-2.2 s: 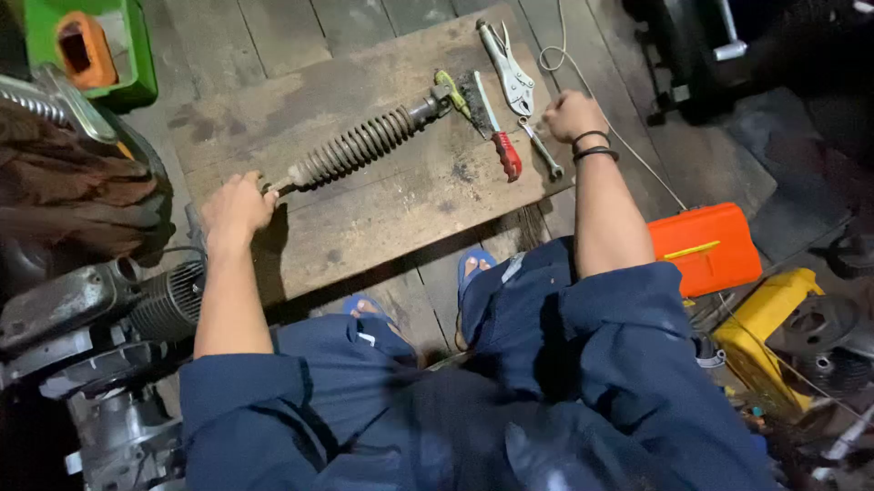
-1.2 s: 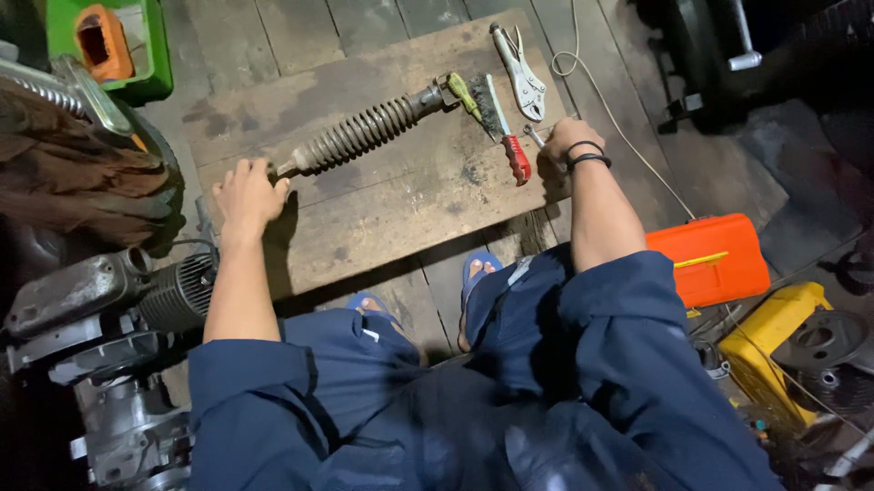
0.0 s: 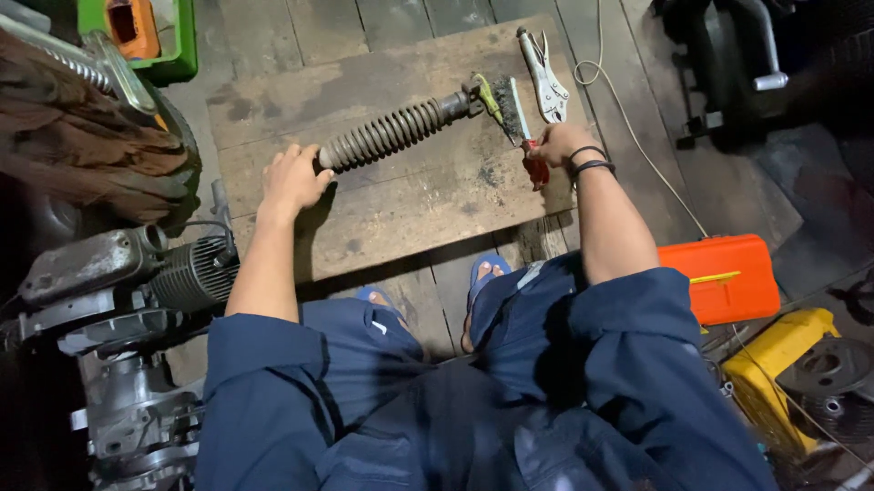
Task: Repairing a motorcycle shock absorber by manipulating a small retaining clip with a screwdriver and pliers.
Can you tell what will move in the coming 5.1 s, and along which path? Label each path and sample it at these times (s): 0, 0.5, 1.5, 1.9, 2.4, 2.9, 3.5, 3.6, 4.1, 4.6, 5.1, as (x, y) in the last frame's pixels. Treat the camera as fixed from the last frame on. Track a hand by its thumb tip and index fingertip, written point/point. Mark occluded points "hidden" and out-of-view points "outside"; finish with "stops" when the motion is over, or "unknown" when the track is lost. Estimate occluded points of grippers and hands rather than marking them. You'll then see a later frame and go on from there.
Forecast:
coil-spring shock absorber: (374, 139) (379, 148) (384, 165) (378, 169) (384, 165) (383, 163) (378, 161) (377, 158) stops
red-handled wire brush: (526, 134) (529, 123) (536, 97) (447, 140) (469, 133) (402, 167) (536, 90) (542, 94) (528, 116) (528, 119) (530, 103)
left hand: (329, 173)/(317, 150) (330, 180)/(323, 158) (344, 196)/(325, 187) (348, 198)/(333, 182) (336, 199)/(336, 179) (332, 194)/(335, 179) (323, 198)/(323, 180) (318, 196)/(321, 179) (326, 188)/(324, 179) (329, 180)/(324, 151) (338, 179)/(334, 152)
right hand: (531, 150)/(538, 147) (523, 141)/(535, 149) (541, 115)/(545, 105) (457, 155)/(450, 128) (483, 140)/(470, 116) (426, 179)/(412, 158) (538, 107)/(537, 83) (555, 114)/(546, 87) (536, 142)/(533, 114) (531, 145)/(533, 116) (539, 130)/(534, 99)

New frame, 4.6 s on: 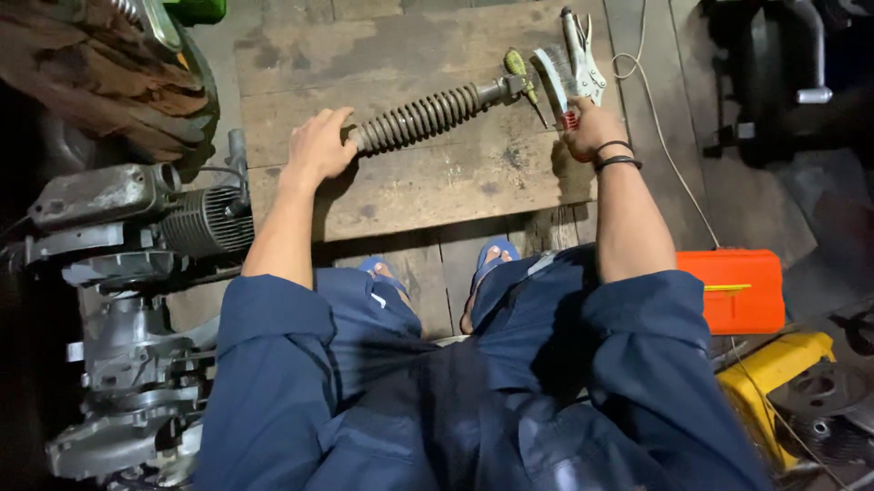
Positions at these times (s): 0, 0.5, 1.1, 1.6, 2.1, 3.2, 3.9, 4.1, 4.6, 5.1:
coil-spring shock absorber: (407, 123) (405, 120) (407, 120) (410, 123) (412, 131) (406, 124) (422, 117) (427, 106) (439, 95) (438, 92)
red-handled wire brush: (564, 104) (571, 86) (585, 108) stops
toolbox with orange lid: (731, 291) (731, 291) (731, 291) (731, 291) (731, 291) (731, 291) (731, 291) (702, 280) (707, 281) (710, 287)
left hand: (353, 142)/(351, 112) (363, 141)/(361, 113) (362, 145)/(362, 117) (369, 150)/(365, 122) (376, 152)/(366, 131) (377, 151)/(358, 127) (419, 136)/(404, 90) (434, 123)/(417, 78) (450, 113)/(433, 75) (446, 115)/(439, 70)
right hand: (560, 132)/(566, 103) (573, 117)/(572, 84) (574, 134)/(585, 111) (555, 118)/(560, 94) (558, 123)/(556, 105) (595, 155)/(589, 151) (705, 172)/(708, 172) (736, 262)/(755, 266) (686, 297)/(696, 314) (715, 227)/(744, 226)

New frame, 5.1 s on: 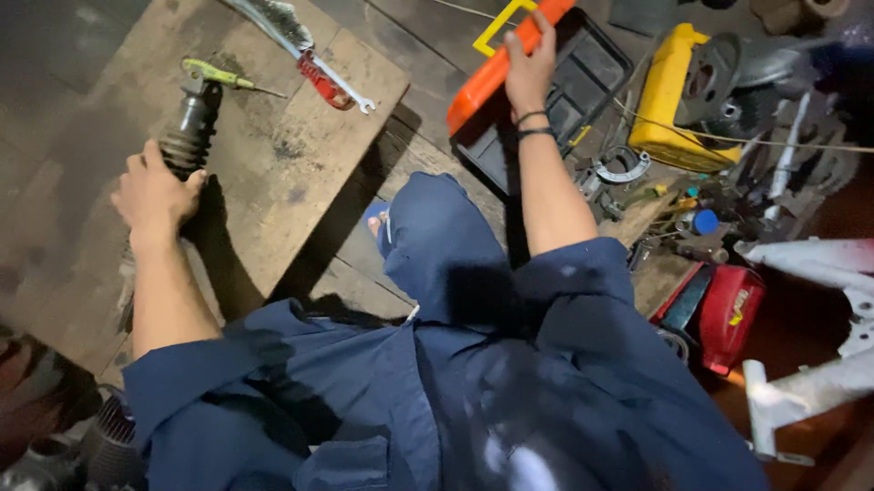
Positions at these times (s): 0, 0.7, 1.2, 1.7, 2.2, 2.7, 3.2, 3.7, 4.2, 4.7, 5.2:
coil-spring shock absorber: (175, 164) (179, 162) (181, 165) (185, 167) (191, 207) (202, 246) stops
toolbox with orange lid: (544, 98) (515, 73) stops
small thin dark metal tool: hidden hidden hidden (506, 109) (385, 50) (201, 162) (235, 163) (224, 163) (226, 175) (241, 170) (208, 163)
left hand: (205, 174)/(153, 145) (202, 171)/(162, 147) (204, 172)/(163, 150) (211, 178)/(153, 144) (209, 216)/(168, 187) (226, 241)/(183, 209) (234, 234)/(188, 212) stops
right hand: (512, 34)/(533, 10) (544, 106)/(539, 103) (482, 139)/(478, 128) (497, 104)/(506, 103) (394, 56)/(393, 43) (215, 162)/(211, 151) (253, 174)/(252, 170) (231, 174)/(233, 165) (252, 180)/(249, 173) (270, 172)/(264, 168) (228, 160)/(231, 159)

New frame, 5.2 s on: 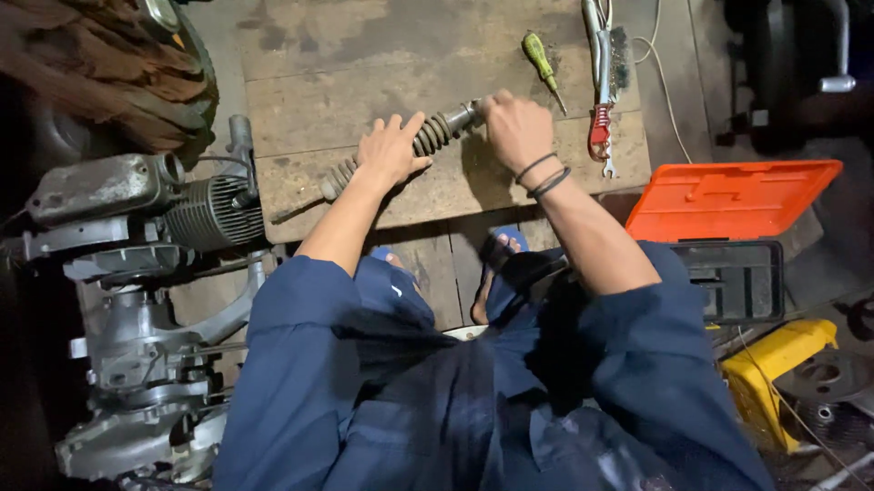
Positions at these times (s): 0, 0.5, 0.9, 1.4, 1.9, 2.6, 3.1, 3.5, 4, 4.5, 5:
coil-spring shock absorber: (400, 151) (400, 151) (400, 154) (403, 150) (385, 130) (401, 97) (443, 81) (445, 88) (430, 67) (388, 63) (387, 60)
small thin dark metal tool: (477, 108) (473, 100) (474, 108) (483, 116) (508, 67) (441, 32) (451, 27) (460, 23) (514, 98) (481, 118) (488, 107)
left hand: (427, 161)/(420, 117) (427, 163)/(420, 119) (428, 164)/(422, 120) (430, 162)/(423, 117) (413, 147)/(416, 105) (445, 109)/(446, 96) (479, 165)/(497, 160) (465, 101)/(441, 49) (450, 47)/(420, 27) (380, 22)/(351, 30) (381, 19)/(342, 30)
right hand: (490, 118)/(492, 120) (486, 105)/(488, 105) (483, 131)/(487, 116) (496, 119)/(499, 130) (511, 80)/(503, 75) (418, 77)/outside (406, 94)/outside (422, 93)/outside (503, 81)/(526, 101) (490, 108)/(493, 107) (497, 98)/(502, 94)

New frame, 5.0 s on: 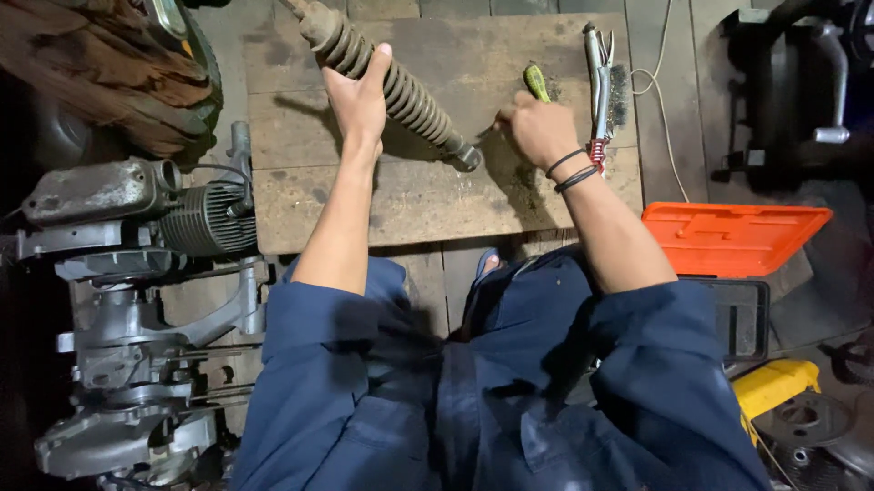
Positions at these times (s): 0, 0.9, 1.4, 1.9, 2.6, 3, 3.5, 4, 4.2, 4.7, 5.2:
small thin dark metal tool: (488, 131) (499, 118) (493, 117) (469, 146) (467, 149) (465, 147) (483, 119) (465, 151) (479, 131) (487, 143) (498, 134)
left hand: (383, 47)/(346, 51) (396, 58)/(389, 56) (377, 55)/(356, 55) (370, 55)/(350, 50) (368, 62)/(349, 60) (370, 60)/(351, 57) (367, 59)/(348, 60) (371, 64)/(348, 65) (373, 60)/(341, 53) (366, 51)/(309, 67) (361, 54)/(304, 74)
right hand: (497, 123)/(503, 119) (514, 104)/(511, 103) (505, 102)/(517, 108) (465, 139)/(488, 136) (464, 145)/(477, 136) (469, 136)/(489, 139) (486, 108)/(501, 112) (465, 148)/(477, 142) (478, 118)/(494, 122) (491, 136)/(504, 127) (497, 123)/(510, 117)

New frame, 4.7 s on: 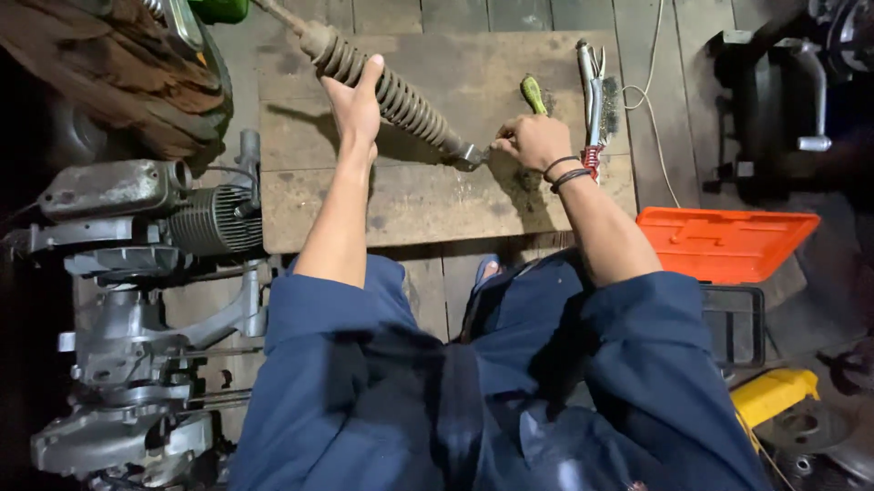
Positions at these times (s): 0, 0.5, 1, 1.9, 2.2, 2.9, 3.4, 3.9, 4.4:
coil-spring shock absorber: (385, 94) (380, 95) (383, 94) (394, 101) (393, 102) (398, 103) (396, 103) (393, 111) (378, 112)
small thin dark metal tool: (488, 150) (499, 141) (480, 148) (493, 131) (498, 128) (471, 154) (493, 124) (481, 135) (473, 158)
left hand: (375, 58)/(321, 75) (370, 61)/(315, 81) (379, 60)/(342, 59) (386, 67)/(367, 76) (384, 68)/(364, 79) (393, 73)/(389, 81) (392, 78)/(387, 75) (381, 77)/(375, 62) (363, 75)/(363, 70)
right hand: (492, 142)/(504, 135) (498, 130)/(510, 126) (478, 149)/(489, 145) (501, 119)/(517, 117) (503, 118)/(502, 133) (477, 152)/(491, 148) (502, 113)/(509, 121) (494, 129)/(494, 129) (487, 152)/(494, 154)

